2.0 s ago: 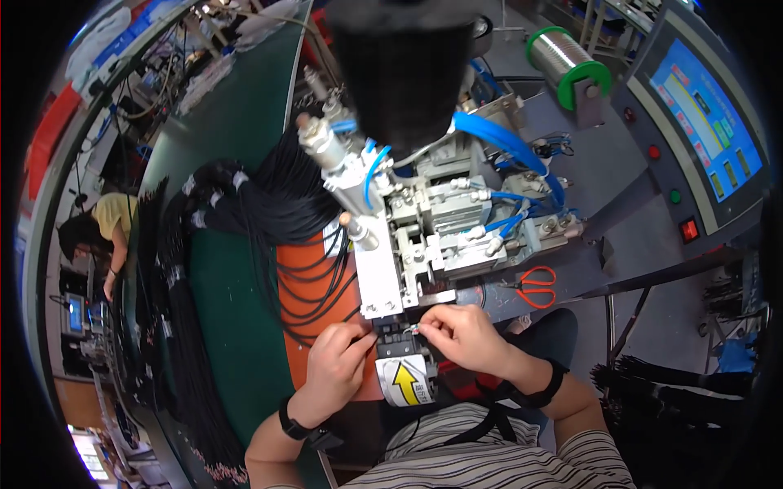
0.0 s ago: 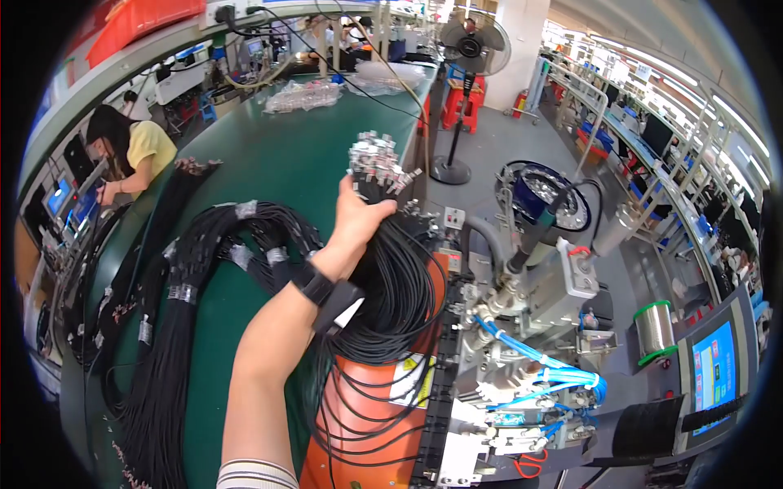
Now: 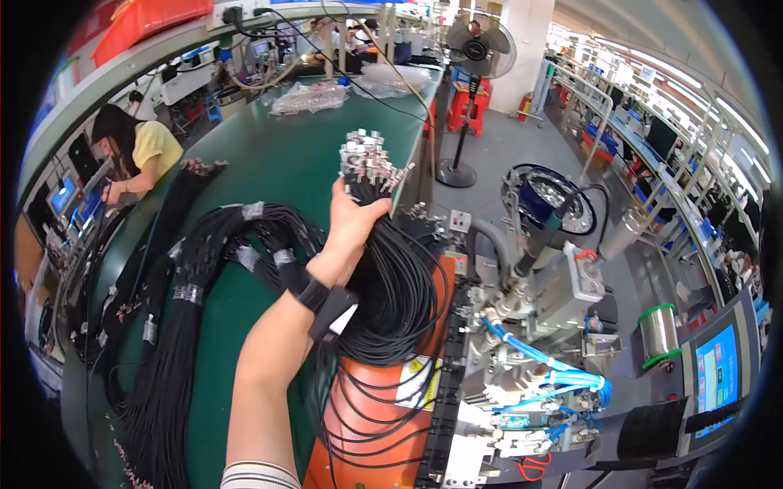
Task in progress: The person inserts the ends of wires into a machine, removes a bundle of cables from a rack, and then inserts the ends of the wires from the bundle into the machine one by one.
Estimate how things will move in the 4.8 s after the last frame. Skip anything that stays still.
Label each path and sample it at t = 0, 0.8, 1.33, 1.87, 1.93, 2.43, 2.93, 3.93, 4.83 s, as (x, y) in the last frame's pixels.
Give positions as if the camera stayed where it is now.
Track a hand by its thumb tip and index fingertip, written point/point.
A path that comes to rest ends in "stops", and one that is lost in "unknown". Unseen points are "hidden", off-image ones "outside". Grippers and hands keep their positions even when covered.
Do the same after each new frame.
black cable bundle with metal connectors: (391, 259) (369, 261) (368, 265) (384, 287) (387, 289) (346, 265) (349, 280) (369, 354) (369, 354)
left hand: (389, 203)/(361, 176) (344, 204)/(296, 181) (339, 211)/(292, 185) (363, 243)/(274, 207) (364, 247)/(273, 213) (332, 220)/(308, 196) (476, 456)/(508, 417) outside outside

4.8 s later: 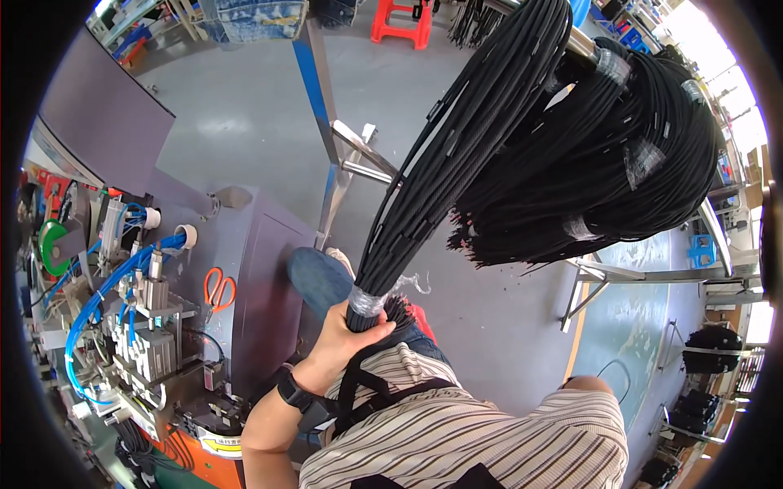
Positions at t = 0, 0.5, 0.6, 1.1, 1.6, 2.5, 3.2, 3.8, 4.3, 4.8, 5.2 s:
black cable bundle with stripped ends: (453, 147) (429, 150) (432, 149) (425, 117) (441, 121) (456, 22) hidden hidden (129, 485) (132, 475) (133, 470)
right hand: (498, 373)/(503, 371) (404, 320)/(405, 346) (401, 317)/(397, 340) (490, 228)/(473, 239) (468, 239)/(471, 249) unknown

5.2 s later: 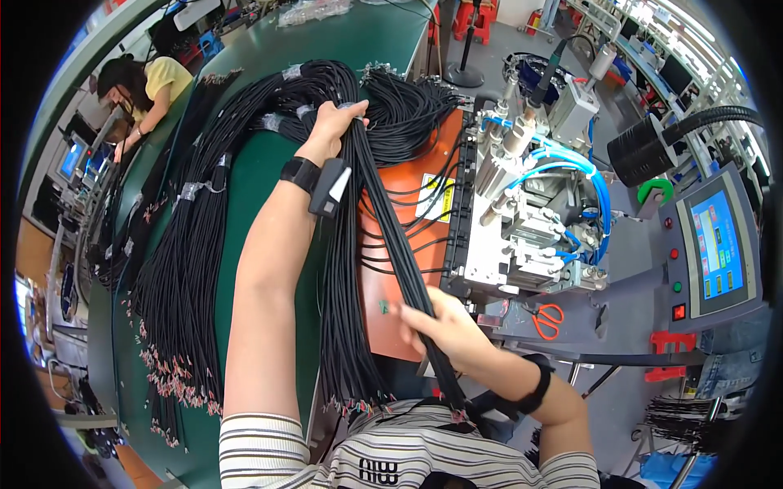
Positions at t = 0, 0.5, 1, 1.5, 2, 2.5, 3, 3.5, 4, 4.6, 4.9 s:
black cable bundle with stripped ends: (355, 141) (350, 147) (359, 169) (363, 175) (363, 169) (362, 168) (368, 169) (370, 170) (370, 170) (366, 175) (363, 170)
left hand: (366, 104)/(361, 112) (361, 106)/(355, 120) (144, 373)/(133, 358) (424, 364)/(448, 341) (434, 348)/(458, 324) (434, 346)/(469, 324) (454, 341)/(471, 326) (459, 342)/(470, 322) (462, 339)/(467, 327) (461, 346)/(461, 333) (447, 346)/(455, 332)
right hand: (400, 317)/(396, 313) (392, 280)/(389, 276) (467, 390)/(446, 382) (466, 369)/(443, 369) (475, 327)/(470, 313) (482, 337)/(479, 327) (485, 331)/(480, 326) (464, 338)/(467, 315) (477, 333)/(469, 321) (476, 326)/(470, 322) (476, 323)/(480, 322)

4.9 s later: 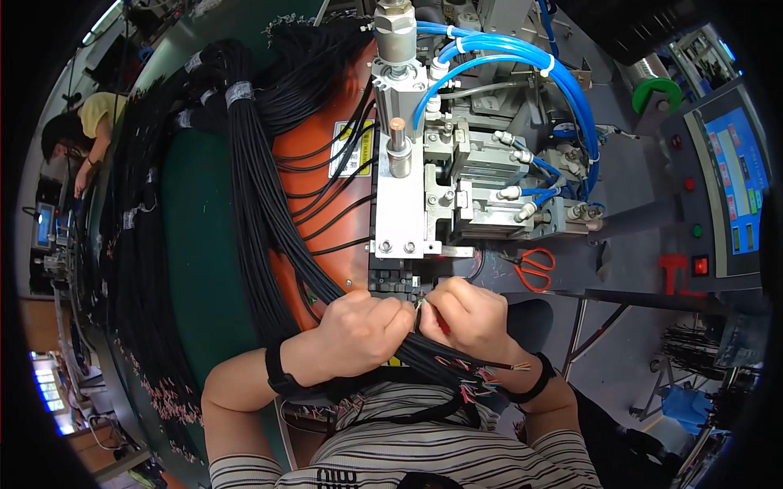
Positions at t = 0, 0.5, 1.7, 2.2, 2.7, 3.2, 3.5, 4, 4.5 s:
single black cable: (410, 311) (403, 281) (347, 258) stops
single black cable: hidden hidden hidden (421, 303) (413, 313) (406, 307) (407, 304) (411, 315) (400, 285)
left hand: (397, 331)/(403, 313) (386, 317)/(408, 282) (381, 347)/(405, 329) (378, 339)/(402, 299) (394, 339)/(413, 302) (398, 333)/(406, 298) (404, 330)/(406, 302) (404, 344)/(404, 321) (387, 321)/(407, 283)
right hand: (427, 300)/(431, 298) (424, 290)/(431, 287) (432, 292)/(432, 285) (438, 309)/(429, 290) (434, 313)/(415, 303) (412, 307)/(414, 288) (429, 305)/(423, 287) (432, 307)/(420, 307) (430, 287)/(435, 286)

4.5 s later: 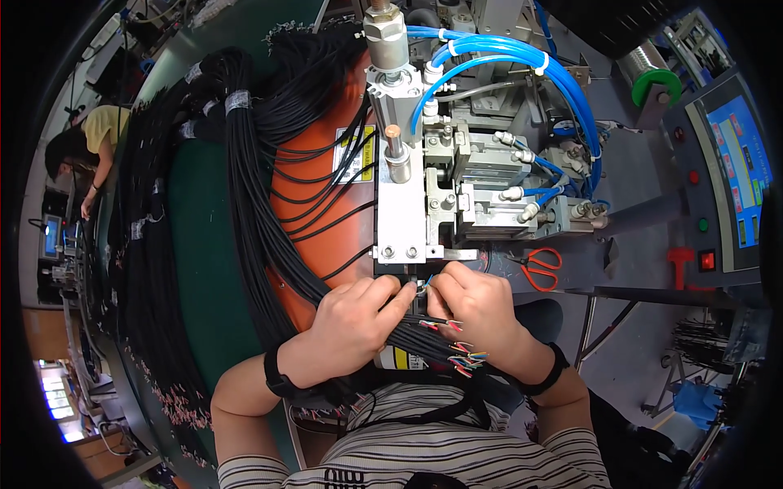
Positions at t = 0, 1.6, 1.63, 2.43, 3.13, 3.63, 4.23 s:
single black cable: (404, 289) (363, 268) stops
single black cable: hidden (424, 299) (426, 299) (410, 312) (409, 318) (403, 293) (404, 291)
left hand: (393, 325)/(411, 287) (404, 325)/(407, 304) (405, 325)/(406, 304) (409, 338)/(407, 318) (407, 334)/(404, 322) (388, 329)/(410, 290) (386, 325)/(417, 288)
right hand: (435, 290)/(439, 288) (447, 290)/(422, 288) (448, 289)/(422, 289) (419, 307)/(418, 289) (428, 306)/(425, 300) (432, 290)/(436, 289) (429, 292)/(435, 289)

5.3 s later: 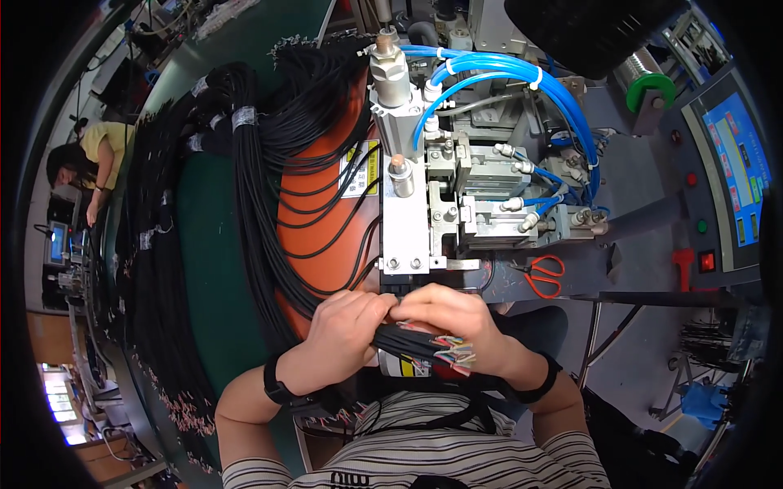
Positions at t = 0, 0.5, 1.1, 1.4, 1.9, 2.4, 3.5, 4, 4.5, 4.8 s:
single black cable: (394, 308) (420, 311) (417, 309) (417, 313) (415, 305) (408, 297) (379, 289) hidden hidden hidden
left hand: (380, 326)/(392, 300) (410, 332)/(417, 309) (418, 321)/(416, 311) (417, 326)/(418, 314) (403, 333)/(416, 303) (391, 336)/(412, 293) (363, 320)/(378, 292) (399, 331)/(401, 311) (409, 325)/(412, 305) (407, 324)/(415, 304)
right hand: (411, 315)/(408, 302) (437, 307)/(425, 293) (437, 310)/(425, 291) (439, 306)/(426, 299) (437, 300)/(444, 300) (433, 301)/(439, 298) (439, 300)/(436, 289) (433, 312)/(423, 291) (445, 304)/(431, 290) (436, 309)/(433, 292)

